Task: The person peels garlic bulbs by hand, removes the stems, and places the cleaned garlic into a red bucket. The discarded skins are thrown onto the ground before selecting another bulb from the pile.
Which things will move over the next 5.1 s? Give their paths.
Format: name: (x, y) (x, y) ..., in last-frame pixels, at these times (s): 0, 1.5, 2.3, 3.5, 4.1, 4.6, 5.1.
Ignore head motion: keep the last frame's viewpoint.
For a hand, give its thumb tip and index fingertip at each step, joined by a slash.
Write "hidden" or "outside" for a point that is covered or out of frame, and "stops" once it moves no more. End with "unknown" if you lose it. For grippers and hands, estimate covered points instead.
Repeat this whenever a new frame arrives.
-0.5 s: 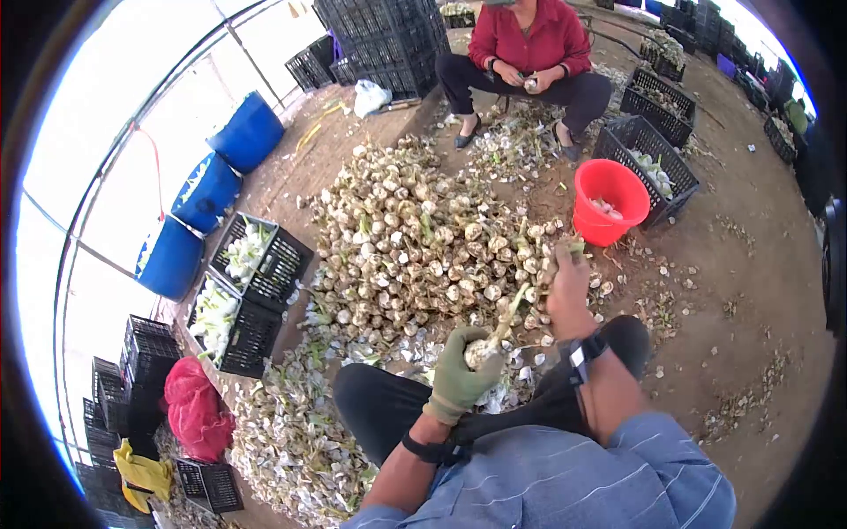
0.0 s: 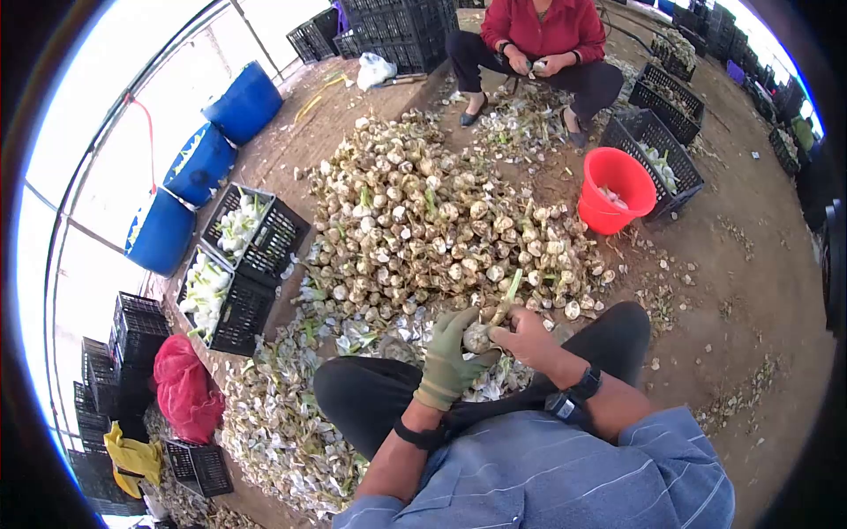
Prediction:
garlic bulb with long green stem: (478, 337) (450, 343) (456, 340) (456, 345) (450, 343) (452, 327) (452, 346)
left hand: (494, 349)/(474, 311) (462, 353)/(437, 324) (451, 346)/(460, 327) (455, 351)/(460, 332) (459, 347)/(462, 331) (444, 339)/(453, 329) (435, 339)/(448, 330)
right hand: (490, 331)/(484, 320) (461, 336)/(458, 336) (472, 337)/(479, 330) (473, 330)/(476, 324) (464, 347)/(463, 332) (470, 333)/(467, 336) (467, 358)/(464, 356)

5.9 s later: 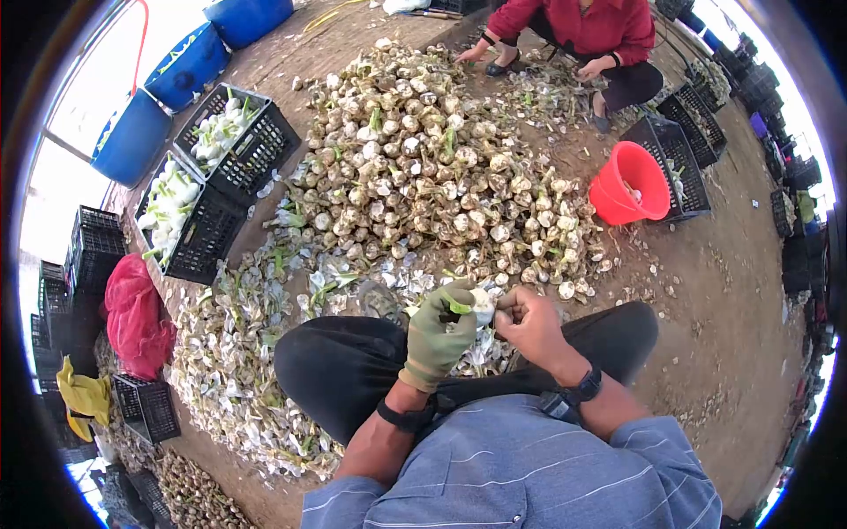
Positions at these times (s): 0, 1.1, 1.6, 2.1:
garlic bulb with long green stem: (480, 305) (457, 293) (463, 277) hidden
left hand: (470, 313)/(469, 296) (435, 289)/(438, 280) (386, 289)/(387, 282) (362, 288)/(369, 281)
right hand: (493, 317)/(497, 307) (532, 272)/(520, 270) (455, 277)/(455, 267) (378, 172)/(376, 172)

